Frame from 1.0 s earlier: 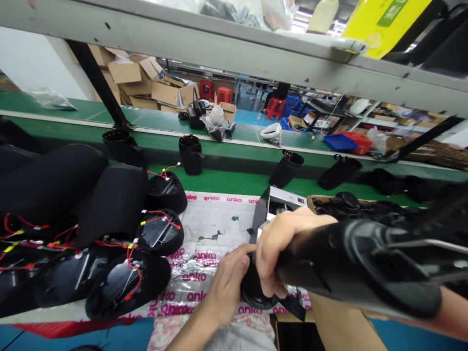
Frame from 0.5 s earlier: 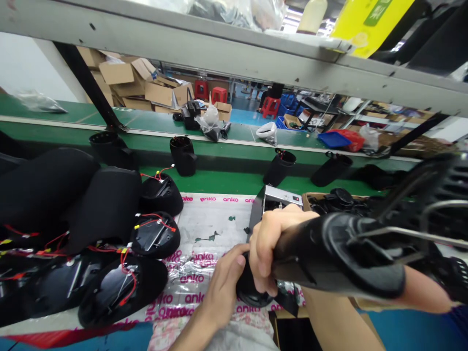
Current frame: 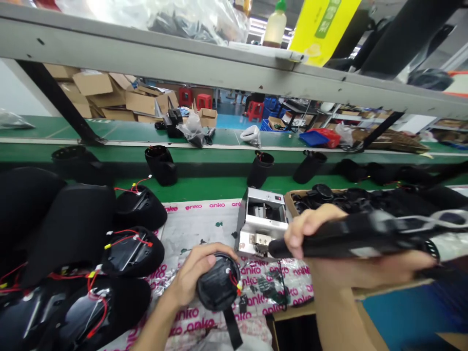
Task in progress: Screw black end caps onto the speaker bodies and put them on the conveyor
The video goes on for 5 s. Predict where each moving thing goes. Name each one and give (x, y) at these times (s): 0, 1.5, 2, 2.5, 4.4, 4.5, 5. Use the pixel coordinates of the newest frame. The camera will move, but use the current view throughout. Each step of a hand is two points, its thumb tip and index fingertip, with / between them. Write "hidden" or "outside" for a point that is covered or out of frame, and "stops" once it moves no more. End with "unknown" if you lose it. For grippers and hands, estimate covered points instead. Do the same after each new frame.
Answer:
black electric screwdriver: (344, 239) (270, 249) (284, 247) (298, 245) (288, 292) (291, 305) (300, 320)
black cylindrical speaker with strap: (219, 282) (233, 280) (230, 281) (234, 281) stops
left hand: (219, 254)/(237, 262) (217, 262)/(235, 251) (251, 304)/(228, 250) (241, 302)/(224, 250) (255, 307)/(227, 254) (256, 308)/(227, 254) (252, 303)/(227, 253)
right hand: (452, 277)/(309, 233) (258, 250)/(236, 262) unknown

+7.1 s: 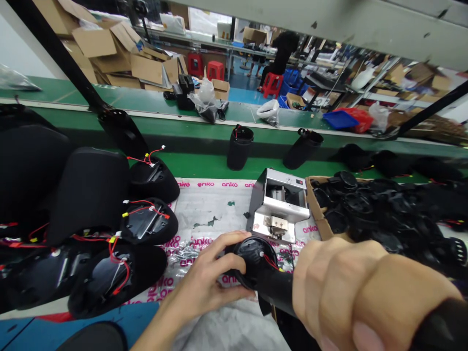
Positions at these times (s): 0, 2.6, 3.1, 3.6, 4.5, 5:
black electric screwdriver: (373, 317) hidden hidden (467, 241) (436, 246) hidden
black cylindrical speaker with strap: (254, 261) (187, 150) (178, 147) stops
black cylindrical speaker with strap: (239, 147) (239, 147) (233, 139) (233, 226) (259, 264) (259, 263)
left hand: (250, 286)/(243, 276) (206, 147)/(191, 134) (233, 149)/(220, 141) (241, 248)/(224, 223) (250, 238)/(270, 240) (249, 238)/(267, 240)

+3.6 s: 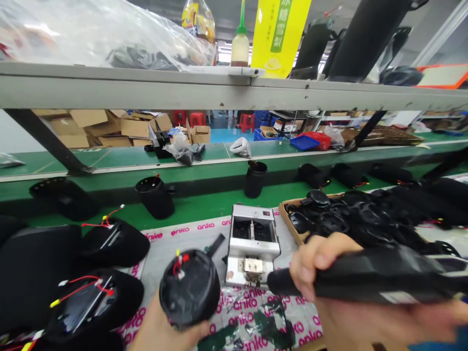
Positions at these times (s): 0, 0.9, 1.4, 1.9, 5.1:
black electric screwdriver: (366, 276) (284, 309) (198, 344) (202, 343) outside
black cylindrical speaker with strap: (189, 288) (203, 344) (207, 340) stops
left hand: (208, 314)/(194, 280) (203, 303)/(233, 298) (201, 302)/(233, 296) (202, 303)/(233, 298) (209, 327)/(219, 283)

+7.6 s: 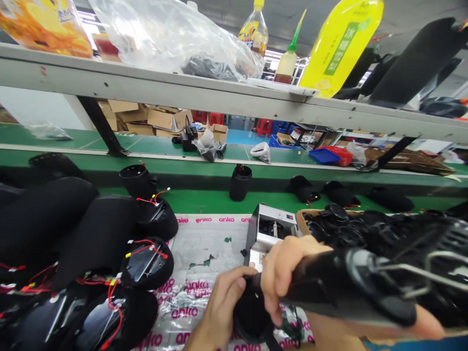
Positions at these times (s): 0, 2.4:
black electric screwdriver: (340, 285) (298, 277)
black cylindrical speaker with strap: (254, 310) (239, 305)
left hand: (240, 279)/(255, 277) (228, 285)/(243, 268)
right hand: (354, 272)/(292, 293) (276, 266)/(240, 294)

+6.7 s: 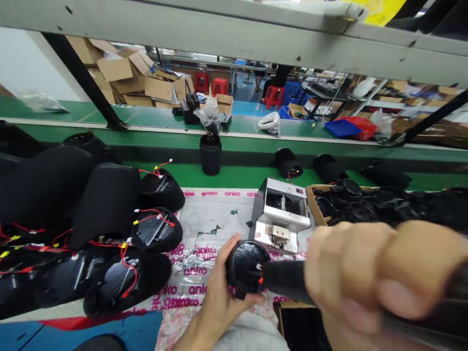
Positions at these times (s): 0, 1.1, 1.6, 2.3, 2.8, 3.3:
black electric screwdriver: hidden (321, 284) (319, 309) (317, 346) outside (340, 227)
black cylindrical speaker with strap: (247, 267) (238, 267) (235, 271) (233, 273) (260, 281) (268, 271)
left hand: (263, 303)/(236, 240) (227, 277)/(240, 257) (235, 292)/(245, 272) (238, 283)/(245, 267) (241, 296)/(251, 257) (272, 253)/(273, 254)

